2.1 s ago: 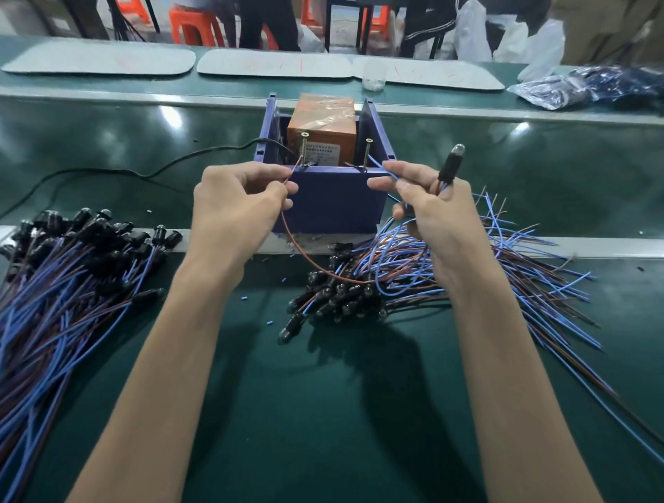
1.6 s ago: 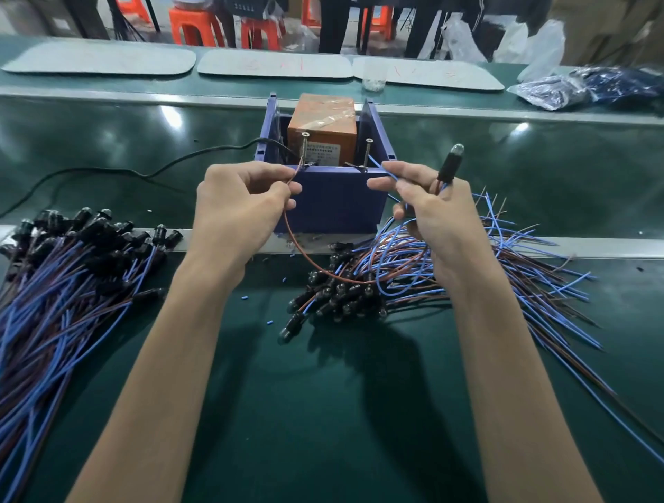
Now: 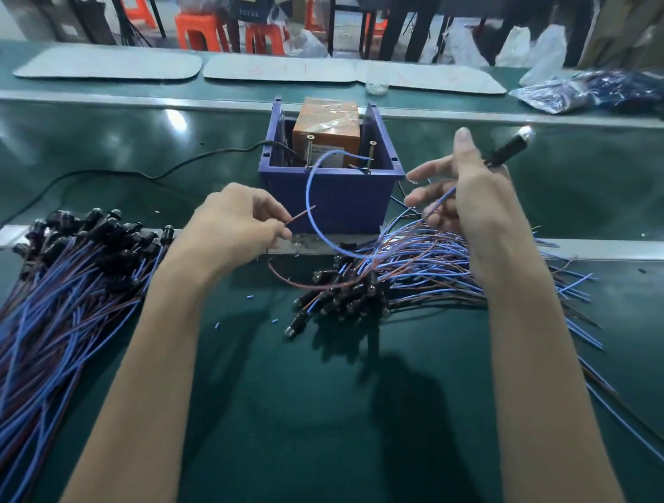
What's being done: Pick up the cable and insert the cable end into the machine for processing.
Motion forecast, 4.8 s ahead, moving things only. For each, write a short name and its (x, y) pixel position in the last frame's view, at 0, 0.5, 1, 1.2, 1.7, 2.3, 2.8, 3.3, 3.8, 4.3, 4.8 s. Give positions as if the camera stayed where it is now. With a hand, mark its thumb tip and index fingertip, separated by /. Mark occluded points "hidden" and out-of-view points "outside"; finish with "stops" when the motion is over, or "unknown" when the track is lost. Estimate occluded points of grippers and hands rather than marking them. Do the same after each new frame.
blue and brown cable with black bulb socket: (382, 247) (429, 193) (485, 131) (374, 253) hidden hidden hidden hidden hidden hidden hidden
blue and brown cable with black bulb socket: hidden hidden hidden hidden (271, 177) (302, 175) (305, 155) (349, 281) (355, 289) (356, 277) (361, 271)
left hand: (278, 227)/(292, 225) (197, 291)/(186, 274) (175, 305)/(177, 290) (183, 295)/(186, 284) (306, 182)/(311, 173) (338, 138)/(357, 237) (165, 120)/(212, 115) (312, 128)/(334, 188) (351, 175)/(359, 219) (311, 131)/(353, 169) (294, 112)/(330, 141)

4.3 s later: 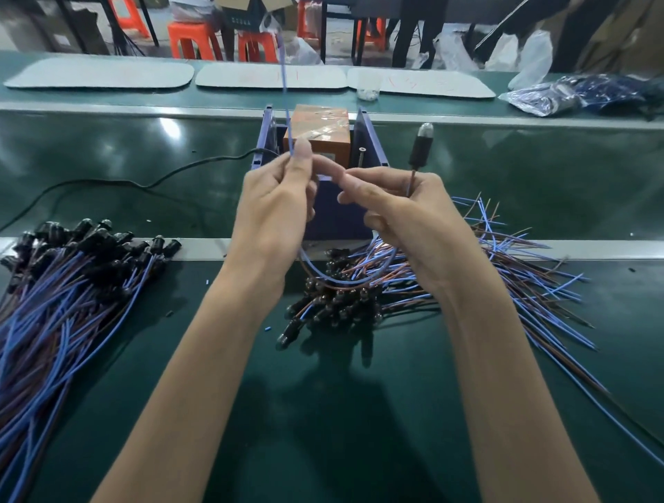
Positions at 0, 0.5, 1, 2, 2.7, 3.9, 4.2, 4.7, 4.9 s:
blue and brown cable with black bulb socket: (348, 283) (351, 277) (358, 292) (346, 280) (356, 264) (391, 242) (397, 243) (405, 245) (407, 244)
left hand: (299, 138)/(342, 175) (281, 120)/(317, 149) (280, 129)/(316, 114) (333, 167)/(354, 152) (313, 177)/(321, 165) (297, 150)/(303, 156) (282, 145)/(270, 137) (279, 166)/(293, 128) (284, 162)/(293, 124)
right hand: (343, 181)/(333, 181) (321, 217)/(322, 211) (322, 223)/(333, 224) (329, 195)/(330, 210) (367, 181)/(363, 152) (388, 144)/(367, 169) (375, 167)/(363, 159) (387, 179)/(366, 149) (388, 167)/(366, 154)

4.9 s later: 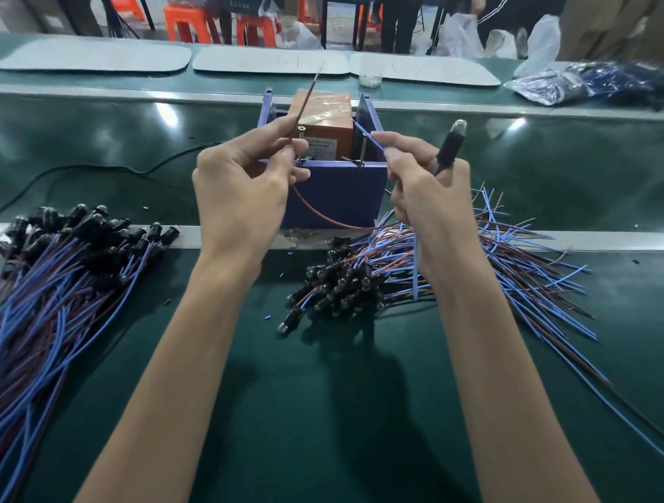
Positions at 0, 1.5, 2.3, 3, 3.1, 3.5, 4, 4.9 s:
blue and brown cable with black bulb socket: (410, 233) (396, 242) (383, 245) (387, 244) (387, 244) (391, 244) stops
left hand: (285, 147)/(294, 108) (271, 184)/(280, 170) (285, 184)/(293, 169) (285, 185)/(298, 171) (285, 185)/(299, 171) stops
right hand: (392, 154)/(369, 140) (390, 182)/(382, 160) (382, 184)/(369, 162) (384, 184)/(369, 163) stops

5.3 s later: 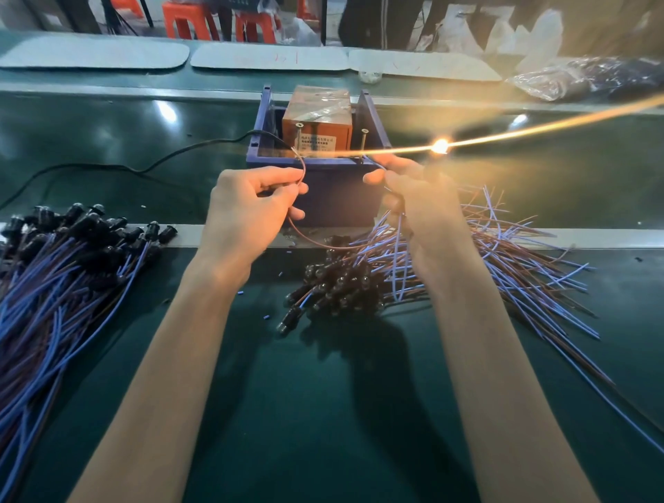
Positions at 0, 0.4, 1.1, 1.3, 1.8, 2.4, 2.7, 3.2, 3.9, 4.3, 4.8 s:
blue and brown cable with black bulb socket: (396, 244) (398, 241) (452, 157) hidden hidden hidden hidden hidden hidden hidden hidden
blue and brown cable with black bulb socket: hidden hidden hidden hidden hidden (147, 291) (159, 276) (261, 222) (306, 179) (354, 260) (357, 286)
left hand: (289, 184)/(297, 166) (291, 180)/(306, 166) (199, 216)/(208, 218) (183, 240)/(167, 232) (178, 246)/(162, 234) (184, 252)/(187, 241) (215, 224)/(224, 225) (314, 126)/(297, 112) (220, 86)/(210, 53) (330, 192)/(353, 199) (341, 233)/(357, 247)
right hand: (387, 177)/(369, 156) (387, 173)/(367, 159) (492, 98)/(458, 111) unknown

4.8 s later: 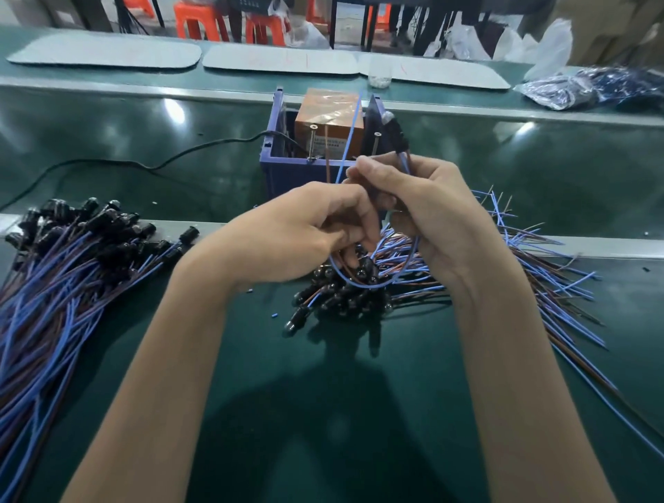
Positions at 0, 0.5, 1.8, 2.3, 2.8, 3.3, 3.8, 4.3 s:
blue and brown cable with black bulb socket: (368, 286) (376, 280) (364, 285) (366, 265) (360, 259) (359, 261) (361, 258) (362, 264)
left hand: (353, 235)/(369, 248) (357, 226)/(373, 221) (349, 173)/(338, 170) (284, 159)/(314, 131) (279, 149)/(310, 124) (286, 160)/(316, 163) (251, 166)/(277, 141) (282, 167)/(294, 169)
right hand: (357, 166)/(353, 177) (370, 159)/(366, 163) (366, 158)/(361, 177) (407, 137)/(414, 137) (405, 166)/(394, 149) (405, 166)/(398, 143) (416, 176)/(405, 155) (411, 177)/(398, 156)

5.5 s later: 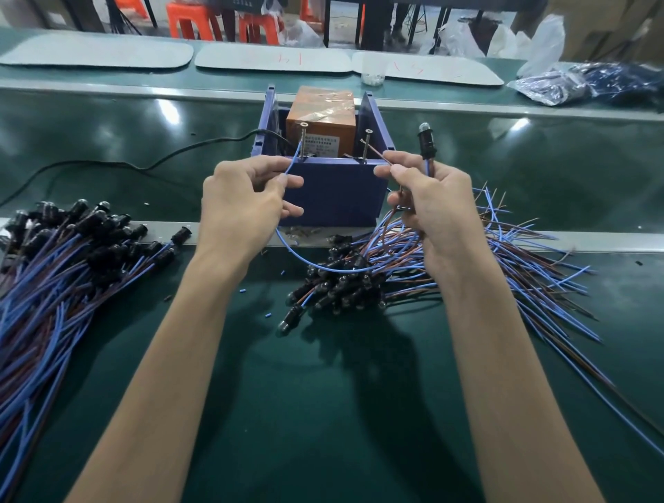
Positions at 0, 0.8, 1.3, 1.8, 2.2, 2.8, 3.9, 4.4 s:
blue and brown cable with black bulb socket: (358, 271) (357, 269) (358, 265) (358, 271) (357, 272) (358, 274) (362, 213) (384, 149)
left hand: (279, 174)/(293, 159) (275, 180)/(293, 170) (262, 171)/(277, 154) (277, 175)/(293, 155) (280, 177)/(297, 159) (280, 179)/(295, 163) (275, 181)/(290, 188) (257, 202)/(261, 212)
right hand: (393, 171)/(381, 156) (396, 175)/(380, 160) (394, 175)/(379, 160) (394, 175)/(382, 162) (392, 175)/(379, 161) (391, 177)/(376, 162) (438, 130)/(395, 144) (486, 117)/(455, 121)

